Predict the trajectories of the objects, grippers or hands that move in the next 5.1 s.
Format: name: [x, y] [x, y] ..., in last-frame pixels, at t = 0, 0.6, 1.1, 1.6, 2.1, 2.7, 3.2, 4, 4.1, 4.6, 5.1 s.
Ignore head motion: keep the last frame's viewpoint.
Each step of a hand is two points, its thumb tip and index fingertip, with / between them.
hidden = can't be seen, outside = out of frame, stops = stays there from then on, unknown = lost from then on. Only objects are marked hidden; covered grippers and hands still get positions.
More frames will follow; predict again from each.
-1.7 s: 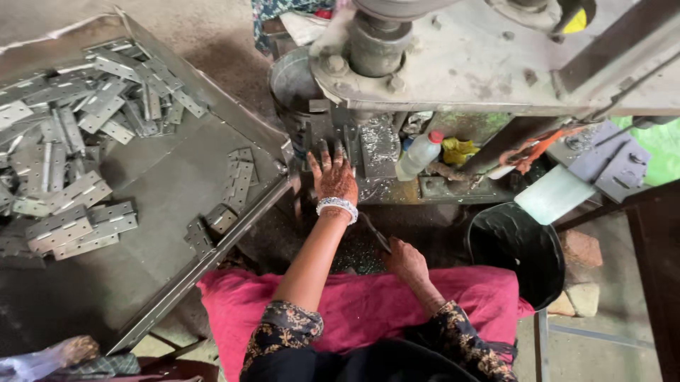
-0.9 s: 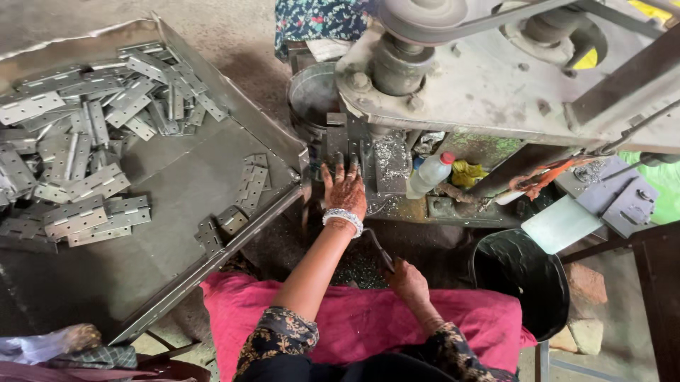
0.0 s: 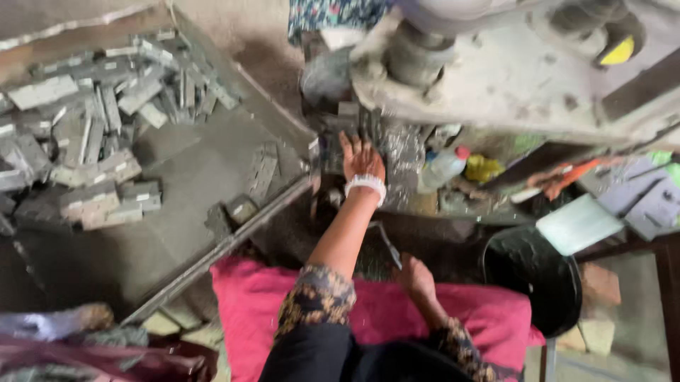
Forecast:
bent metal lever handle: [391, 250] [393, 234] [409, 254] [397, 220] [395, 229] [391, 243] [394, 243] [391, 250] [391, 247] [401, 227] [395, 223]
dark steel hinge: [218, 222] [212, 215] [345, 210] [350, 182] [353, 164] [357, 153] [358, 150] [359, 139] [358, 139] [371, 196] [356, 173]
left hand: [372, 158]/[366, 145] [221, 216]/[204, 209] [344, 215]/[340, 205] [360, 186]/[356, 180] [379, 185]/[367, 169] [376, 173]/[369, 158] [371, 171]/[369, 158] [372, 160]/[368, 146] [372, 156]/[370, 142] [367, 198]/[376, 184] [373, 189]/[369, 171]
right hand: [386, 266]/[401, 264] [392, 246]/[407, 235] [352, 239]/[364, 210] [384, 211]/[388, 194] [393, 246]/[408, 231] [393, 257]/[406, 252] [393, 259]/[408, 252] [398, 261]/[409, 254] [392, 270]/[403, 259] [404, 221]/[414, 205] [396, 227]/[413, 210]

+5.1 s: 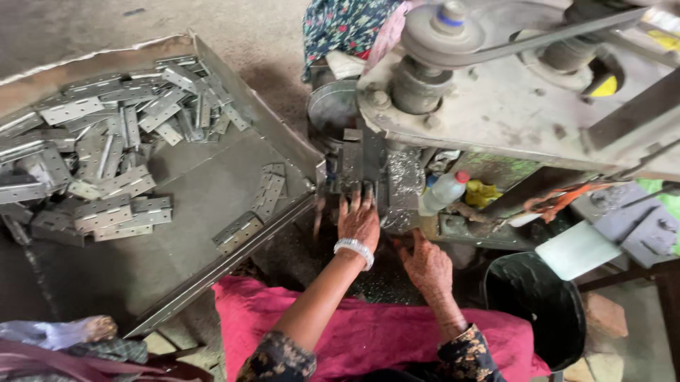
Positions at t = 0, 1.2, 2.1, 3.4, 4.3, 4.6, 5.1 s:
bent metal lever handle: [397, 243] [396, 260] [396, 266] [394, 256] [394, 265] stops
dark steel hinge: [360, 194] [361, 172] hidden hidden hidden hidden hidden
steel hinge: [238, 232] [238, 232] [238, 232] [365, 195] [360, 178] [362, 170] [361, 166]
left hand: [376, 210]/[372, 192] [375, 194]/[372, 181] [360, 188]/[360, 172] [388, 210]/[375, 194] [376, 196]/[373, 183] [376, 188]/[373, 173] [376, 178]/[374, 167]
right hand: [398, 247]/[415, 231] [395, 277]/[411, 270] [398, 281]/[411, 270] [395, 264]/[409, 254] [394, 278]/[411, 273] [393, 278]/[410, 272] [391, 287]/[408, 279]

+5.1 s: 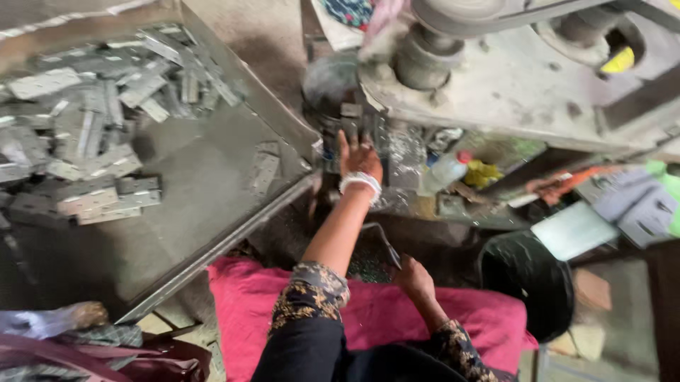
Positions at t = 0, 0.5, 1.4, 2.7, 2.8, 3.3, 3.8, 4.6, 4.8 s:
bent metal lever handle: [389, 249] [397, 230] [391, 252] [391, 249] [393, 250] [392, 234] [393, 236] [389, 248] [390, 239]
steel hinge: [359, 145] [378, 164] [363, 158] [365, 142] [357, 144] hidden hidden hidden hidden
steel hinge: [262, 174] [262, 174] [262, 174] [262, 174] [262, 174] [262, 168] [348, 181] [358, 161] [361, 153]
left hand: [374, 158]/[372, 146] [381, 176]/[385, 167] [380, 179]/[369, 163] [376, 163]/[373, 145] [370, 165]/[368, 145] [268, 177]/[266, 177] [339, 178]/[335, 164] [378, 184]/[371, 169] [377, 173]/[370, 156]
right hand: [388, 267]/[404, 260] [402, 228]/[416, 213] [387, 261]/[403, 255] [391, 267]/[404, 260] [390, 268]/[406, 263] [398, 243]/[415, 227] [389, 245]/[406, 228] [389, 257]/[405, 254] [392, 255]/[408, 252]

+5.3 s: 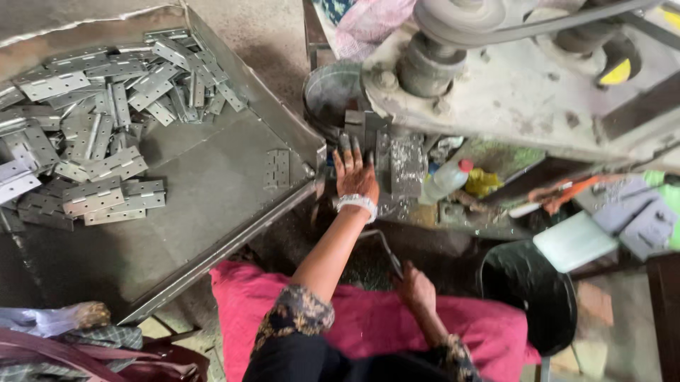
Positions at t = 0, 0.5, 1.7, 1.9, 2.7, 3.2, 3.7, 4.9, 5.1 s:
bent metal lever handle: [391, 257] [391, 256] [389, 262] [395, 251] [393, 256] [395, 248] [400, 245] [395, 229] [394, 241]
steel hinge: [358, 146] [360, 135] [370, 170] [363, 173] [364, 163] [361, 153] [359, 153] hidden hidden
steel hinge: [277, 169] [277, 169] [277, 169] [277, 169] [277, 169] [277, 169] [277, 169] [236, 170] [251, 176]
left hand: [369, 168]/[371, 150] [376, 164]/[372, 152] [382, 191]/[374, 187] [382, 192]/[371, 167] [383, 178]/[374, 161] [376, 180]/[374, 165] [372, 175]/[369, 162] [277, 183]/[257, 160] [283, 178]/[255, 155]
right hand: [390, 271]/[407, 264] [389, 275]/[407, 262] [387, 267]/[401, 259] [393, 265]/[405, 258] [390, 266]/[403, 265] [392, 264]/[405, 263] [400, 258]/[411, 253] [399, 230]/[412, 222] [396, 251]/[408, 240]

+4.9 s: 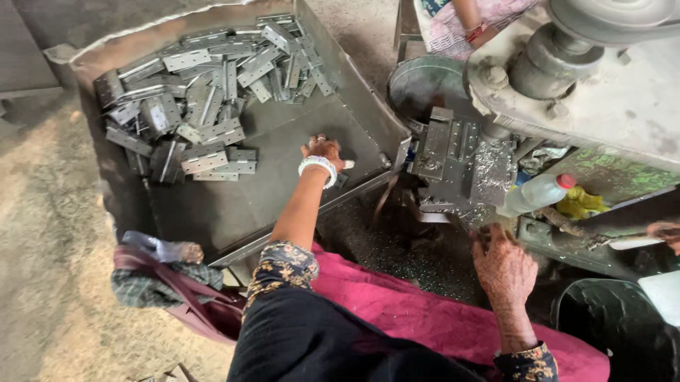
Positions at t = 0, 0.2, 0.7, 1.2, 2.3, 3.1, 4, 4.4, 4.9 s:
bent metal lever handle: [467, 236] [463, 248] [463, 249] [462, 251] [463, 247] [462, 248] [481, 246] [479, 237] [458, 262]
steel hinge: [322, 151] [332, 156] [326, 187] [325, 179] [443, 158] [443, 146] [461, 154] [434, 176] [440, 165]
left hand: [353, 169]/[337, 144] [359, 165]/[336, 139] [324, 199]/[325, 174] [323, 183]/[313, 172] [456, 186]/[451, 176] [454, 172]/[453, 159] [467, 180]/[468, 169] [447, 200]/[446, 186] [456, 187]/[453, 174]
right hand: [472, 238]/[488, 232] [463, 258]/[479, 251] [461, 260]/[477, 252] [456, 259]/[471, 250] [458, 266]/[477, 269] [458, 269]/[477, 268] [486, 236]/[502, 220] [475, 237]/[494, 226] [455, 270]/[473, 272]

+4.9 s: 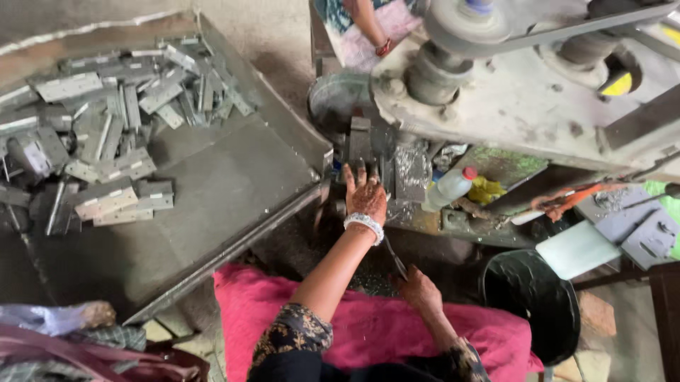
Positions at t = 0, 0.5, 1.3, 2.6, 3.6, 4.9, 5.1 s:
bent metal lever handle: [396, 260] [403, 251] [398, 260] [406, 243] [411, 243] [402, 244] [400, 243]
steel hinge: [365, 172] [367, 154] [364, 155] hidden hidden hidden hidden
left hand: [383, 191]/[379, 179] [380, 180]/[378, 174] [380, 173]/[377, 156] [165, 206]/[120, 194] [238, 186]/[207, 187] [274, 150]/[271, 142] [269, 163]/[266, 145]
right hand: [394, 269]/[411, 267] [398, 265]/[415, 258] [396, 278]/[411, 272] [423, 246]/[438, 240] [421, 248]/[432, 240] [409, 256]/[423, 247] [396, 254]/[410, 242]

